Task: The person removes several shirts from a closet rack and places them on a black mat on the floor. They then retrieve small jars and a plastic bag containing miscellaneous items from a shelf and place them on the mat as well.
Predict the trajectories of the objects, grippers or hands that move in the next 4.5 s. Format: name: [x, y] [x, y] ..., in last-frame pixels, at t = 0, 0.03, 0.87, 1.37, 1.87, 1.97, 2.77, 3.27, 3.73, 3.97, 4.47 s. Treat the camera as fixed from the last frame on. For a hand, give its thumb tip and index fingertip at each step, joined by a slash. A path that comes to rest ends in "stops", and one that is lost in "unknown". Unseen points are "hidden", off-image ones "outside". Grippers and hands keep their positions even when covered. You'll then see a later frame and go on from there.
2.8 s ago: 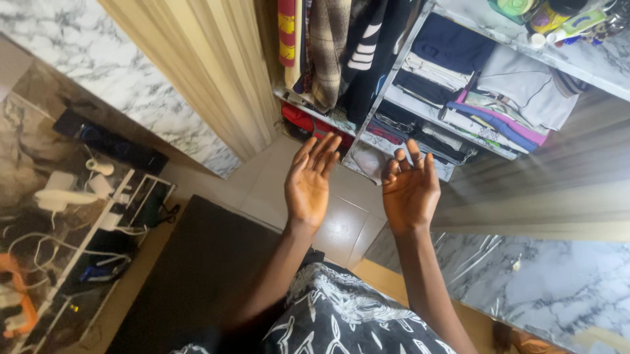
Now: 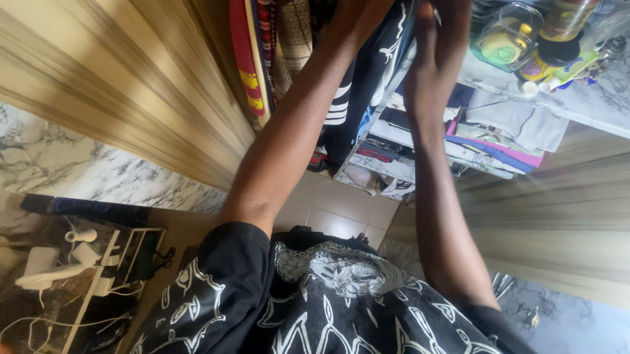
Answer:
black graphic sweatshirt on blue hanger: [384, 54] [384, 54] hidden hidden hidden [356, 82] [334, 176] [332, 317] outside outside outside
right hand: [428, 16]/outside [419, 7]/outside unknown

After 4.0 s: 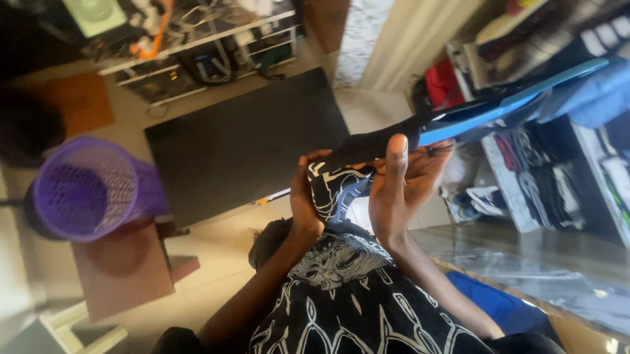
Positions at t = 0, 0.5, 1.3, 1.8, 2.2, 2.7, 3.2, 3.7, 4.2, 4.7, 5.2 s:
black graphic sweatshirt on blue hanger: [374, 152] [271, 174] [169, 181] [176, 155] [168, 132] [171, 139] [168, 157] [160, 153] [149, 128] stops
left hand: [300, 160]/[326, 154] [243, 201]/[228, 170] [107, 182]/[102, 174] [120, 154]/[113, 137] [110, 114]/[102, 99] [168, 147]/[169, 135] [189, 214]/[190, 198] [188, 190]/[185, 179] [203, 113]/[221, 108] [243, 46]/[270, 39] outside
right hand: [400, 140]/[420, 131] [268, 167]/[290, 158] [262, 156]/[262, 136] [206, 130]/[209, 115] [184, 95]/[184, 81] [178, 93]/[177, 80] [196, 174]/[193, 152] [194, 158]/[200, 147] [224, 112]/[228, 105] [347, 59]/[334, 42] [480, 31]/[465, 7]

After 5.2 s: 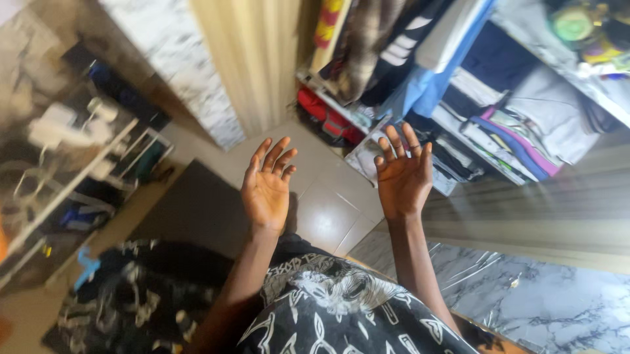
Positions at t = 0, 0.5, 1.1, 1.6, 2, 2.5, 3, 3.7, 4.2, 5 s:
light blue and white shirts on hangers: [438, 54] [438, 54] [465, 48] [477, 38] outside [394, 61] [279, 140] outside outside outside
left hand: [254, 158]/[271, 138] outside outside outside outside [355, 114]/[351, 100] [256, 194]/[251, 177] outside outside outside
right hand: [431, 145]/[405, 127] [531, 61]/[505, 40] outside outside [598, 1]/outside [475, 27]/[464, 12] [320, 107]/[315, 78] [187, 328]/[177, 312] outside [93, 273]/[93, 262]

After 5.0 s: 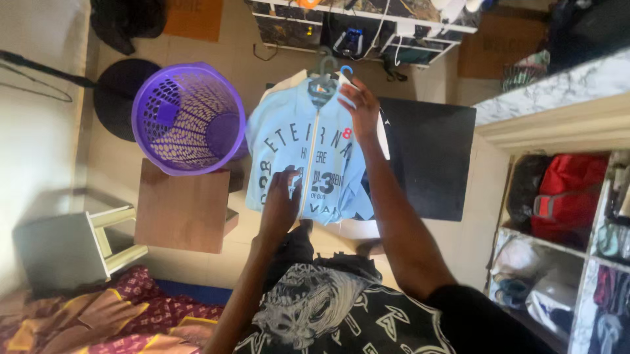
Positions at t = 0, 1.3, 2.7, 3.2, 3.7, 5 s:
light blue and white shirts on hangers: [307, 157] [270, 146] stops
left hand: [299, 185]/[297, 172] outside unknown
right hand: [353, 91]/[354, 80] outside outside outside outside outside

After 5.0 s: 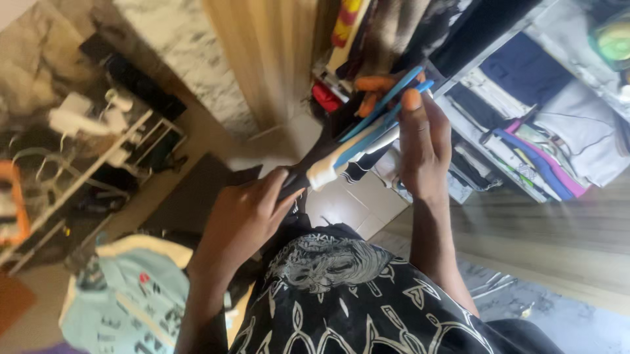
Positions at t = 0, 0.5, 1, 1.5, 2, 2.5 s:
black number 90 jersey bunch on blue hangers: [335, 157] [223, 302] outside outside [86, 315] outside
left hand: [297, 195]/[284, 179] [213, 331]/[198, 290] outside outside outside outside
right hand: [417, 97]/[385, 81] [264, 259]/[255, 234] outside/[81, 353] outside [45, 239]/[50, 239] [78, 263]/[61, 265]

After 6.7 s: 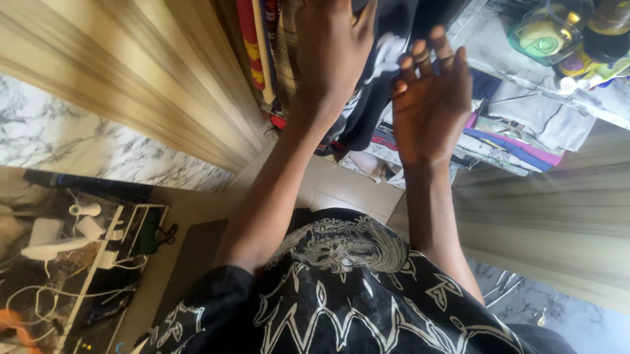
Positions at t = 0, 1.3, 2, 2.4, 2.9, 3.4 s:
black RIZE lettered shirt bunch on blue hangers: [382, 69] [282, 256] outside outside outside outside
left hand: outside [262, 314]/[243, 303] outside outside outside outside
right hand: [467, 53]/[435, 38] [336, 233]/[320, 210] outside outside outside outside

